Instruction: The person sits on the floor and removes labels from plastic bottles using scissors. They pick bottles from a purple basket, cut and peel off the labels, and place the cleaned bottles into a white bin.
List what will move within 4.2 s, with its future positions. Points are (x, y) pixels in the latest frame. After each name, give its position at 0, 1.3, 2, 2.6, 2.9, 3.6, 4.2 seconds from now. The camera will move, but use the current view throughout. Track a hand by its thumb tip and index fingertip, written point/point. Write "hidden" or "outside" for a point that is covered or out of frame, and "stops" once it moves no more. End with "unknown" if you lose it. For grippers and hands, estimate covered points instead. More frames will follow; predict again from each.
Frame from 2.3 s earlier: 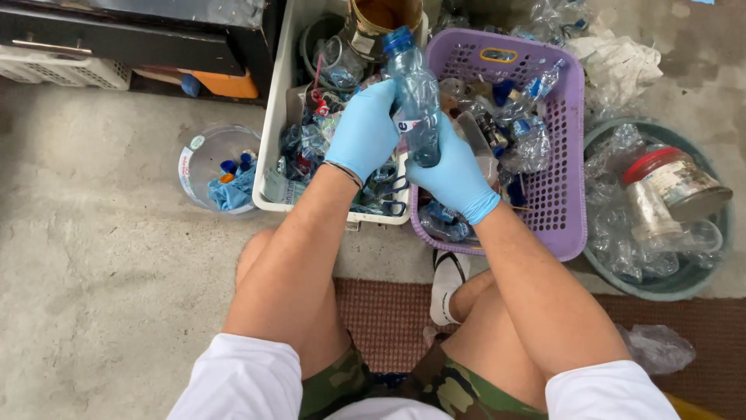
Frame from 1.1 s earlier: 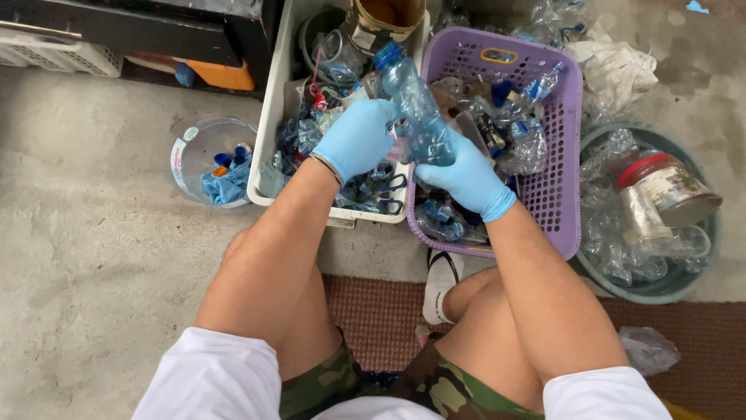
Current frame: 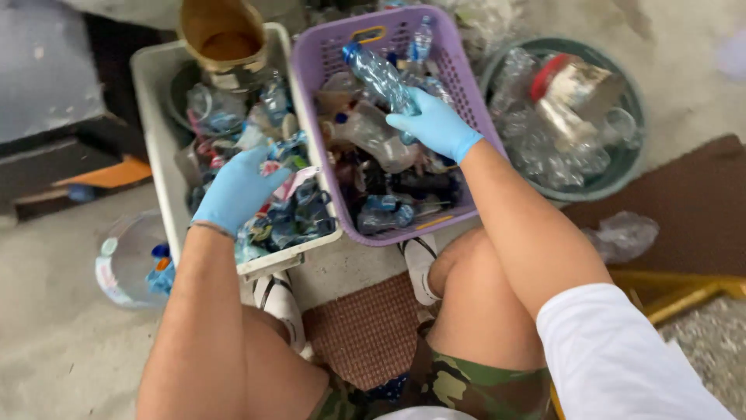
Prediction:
blue-tinted plastic bottle: (382, 84) (607, 166) (615, 170) stops
crumpled clear plastic bottle: (431, 89) (431, 89) (431, 89) (431, 89) (441, 105) (452, 88) (295, 178)
small blue bottle label: (423, 93) (423, 93) (423, 93) (423, 93) (423, 93) (346, 110) (261, 130)
left hand: (283, 174)/(270, 154) (383, 259)/(375, 226) (379, 232)/(384, 226) (380, 228)/(389, 222) (384, 231)/(393, 223) (422, 221)/(409, 201) (230, 162)/(242, 132)
right hand: (388, 123)/(393, 98) (577, 188)/(611, 174) (618, 119)/(656, 101) (443, 121)/(450, 124) (438, 122)/(449, 116) (461, 110)/(464, 98) (349, 219)/(344, 201)

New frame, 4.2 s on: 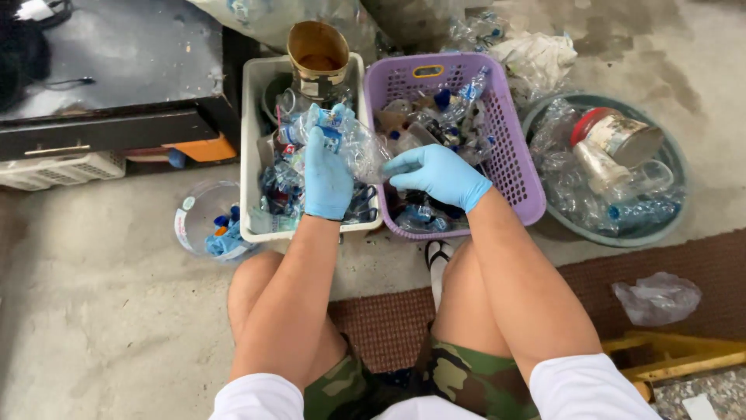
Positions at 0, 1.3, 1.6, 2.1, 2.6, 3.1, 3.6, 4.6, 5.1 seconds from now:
crumpled clear plastic bottle: (357, 147) (312, 151) (313, 158) (320, 145) (318, 144) (300, 131) (303, 139) (306, 143) (293, 137)
small blue bottle label: (330, 126) hidden hidden (317, 126) (311, 121) (293, 110) (300, 120) (308, 121) (308, 120)
dark-handled scissors: (366, 204) hidden hidden hidden hidden (381, 144) (344, 156) (344, 144) (393, 113)
left hand: (315, 123)/(327, 105) (303, 97)/(308, 119) (302, 103)/(310, 128) (298, 92)/(314, 103) (283, 89)/(307, 92) (263, 84)/(280, 84) (277, 85)/(286, 86) (288, 83)/(298, 86) (289, 85)/(292, 91)
right hand: (392, 180)/(391, 168) (319, 190)/(325, 181) (314, 193)/(325, 180) (369, 203)/(373, 191) (360, 190)/(360, 185) (378, 160)/(372, 137) (340, 157)/(343, 163) (346, 147)/(350, 155) (395, 123)/(389, 127)

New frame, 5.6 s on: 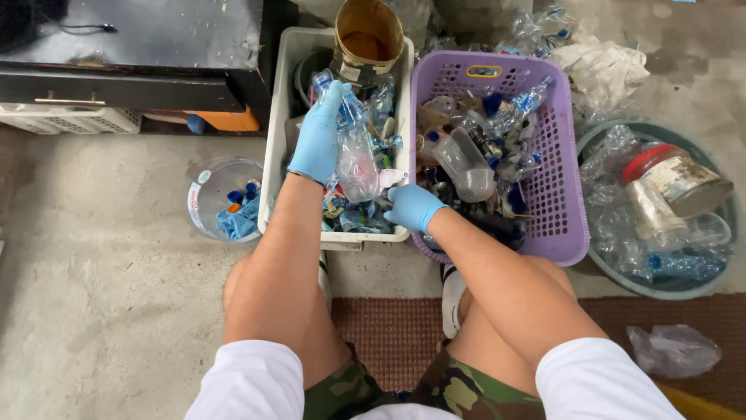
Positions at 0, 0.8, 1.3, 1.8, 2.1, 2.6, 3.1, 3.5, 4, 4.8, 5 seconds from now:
crumpled clear plastic bottle: (352, 146) (393, 138) (397, 130) (397, 131) (395, 128) (397, 142) (403, 144) (404, 138) (425, 127) (370, 151) (370, 152)
small blue bottle label: (347, 111) (391, 120) (387, 115) (385, 118) (369, 125) (371, 137) (371, 130) (369, 133) hidden hidden hidden
dark-handled scissors: (430, 177) (390, 216) stops
left hand: (337, 86)/(343, 87) (373, 100)/(380, 83) (408, 133)/(375, 124) (387, 124)/(381, 123) (377, 118)/(372, 120) (373, 108)/(369, 114) (390, 124)/(385, 126) (385, 132)/(382, 122) (347, 145)/(347, 144) (362, 113)/(349, 112) (346, 106)/(344, 113)
right hand: (386, 213)/(396, 207) (388, 161)/(417, 107) (393, 158)/(410, 106) (390, 157)/(405, 108) (389, 156)/(407, 106) (394, 152)/(410, 108) (379, 169)/(411, 115) (392, 164)/(409, 121) (409, 153)/(428, 113) (371, 187)/(372, 179) (378, 186)/(380, 185)

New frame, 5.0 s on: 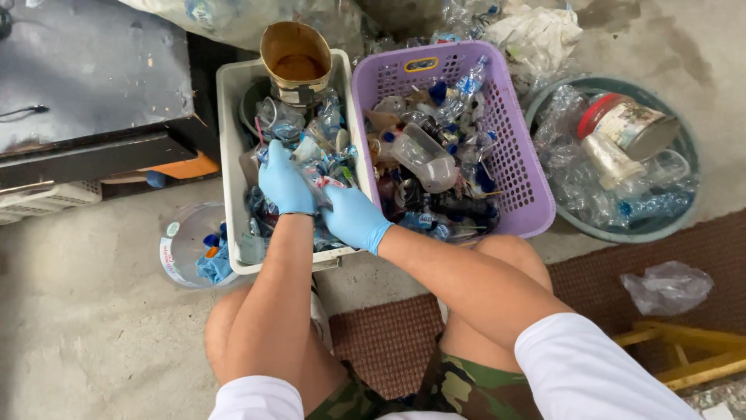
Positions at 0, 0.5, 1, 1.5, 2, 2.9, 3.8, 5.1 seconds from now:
crumpled clear plastic bottle: (307, 177) (352, 151) (590, 133) (674, 203) (662, 225) (665, 214) stops
clear Aqua plastic bottle: (467, 86) (467, 86) (467, 86) (467, 86) (467, 86) (467, 86) (466, 104) (370, 147)
blue and white Aqua label: (472, 79) (472, 79) (472, 79) (472, 79) (472, 79) (472, 79) (472, 95) (366, 133)
left hand: (276, 136)/(278, 143) (313, 116)/(330, 124) (443, 244)/(449, 217) (441, 272)/(452, 256) (451, 264)/(453, 256) (439, 254)/(444, 247) (451, 249)/(436, 246) (376, 156)/(335, 140)
right hand: (324, 208)/(326, 206) (377, 184)/(384, 172) (571, 147)/(571, 153) (663, 201)/(673, 216) (659, 225)/(667, 229) (525, 141)/(526, 130) (459, 115)/(466, 122) (387, 175)/(393, 170)

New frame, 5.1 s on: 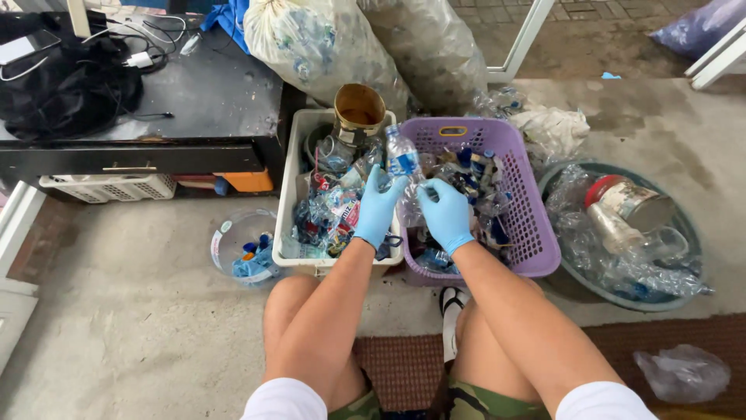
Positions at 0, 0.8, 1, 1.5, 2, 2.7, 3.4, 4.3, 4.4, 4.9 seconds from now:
dark-handled scissors: (388, 243) (389, 234) (389, 231) (390, 225) (412, 160) (406, 159) (391, 175) (384, 183) (384, 184) (390, 181)
clear Aqua plastic bottle: (404, 169) (324, 154) (320, 147) (330, 149) (336, 154) (339, 155) (342, 155) (357, 152) (357, 152) (341, 148)
blue and white Aqua label: (403, 160) (310, 129) (305, 123) (316, 125) (325, 133) (330, 133) (332, 135) (357, 141) (357, 140) (338, 134)
left hand: (409, 175)/(378, 164) (304, 132)/(337, 124) (295, 127)/(332, 117) (309, 126)/(347, 118) (319, 140)/(352, 134) (328, 140)/(353, 138) (330, 140)/(354, 139) (367, 151)/(368, 139) (366, 151)/(368, 140) (342, 147)/(349, 139)
right hand: (415, 190)/(420, 189) (381, 240)/(385, 237) (384, 238)/(387, 238) (388, 218)/(392, 219) (415, 164)/(399, 147) (400, 181)/(392, 150) (394, 185)/(383, 179) (385, 207)/(384, 213) (386, 205)/(383, 207) (387, 202)/(389, 190)

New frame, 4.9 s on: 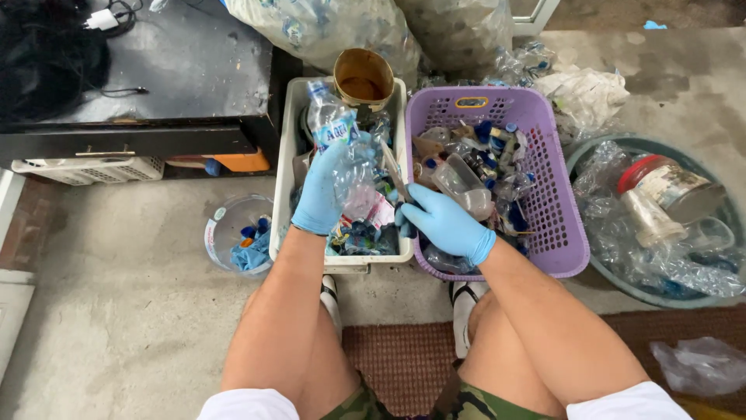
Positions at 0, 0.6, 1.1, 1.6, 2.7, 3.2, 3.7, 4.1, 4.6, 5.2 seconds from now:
dark-handled scissors: (400, 187) (390, 215) (383, 239) stops
clear Aqua plastic bottle: (340, 146) (332, 144) (359, 145) (383, 159) (381, 167) (384, 170) (387, 165) (389, 159) (390, 164) (389, 171)
blue and white Aqua label: (336, 131) (322, 129) (357, 138) (382, 152) (379, 157) (381, 159) (374, 162) (369, 158) (374, 169) (364, 162)
left hand: (341, 145)/(350, 134) (334, 140)/(336, 129) (363, 153)/(357, 135) (387, 169)/(359, 131) (372, 164)/(373, 162) (361, 158)/(358, 154) (356, 153)/(357, 157) (379, 161)/(372, 161) (358, 157)/(358, 165) (364, 154)/(366, 145)
right hand: (396, 214)/(398, 195) (383, 234)/(390, 227) (401, 174)/(401, 141) (393, 182)/(414, 136) (388, 191)/(409, 142) (399, 184)/(407, 139) (373, 203)/(406, 138) (380, 200)/(405, 139) (390, 193)/(404, 138) (399, 189)/(389, 164)

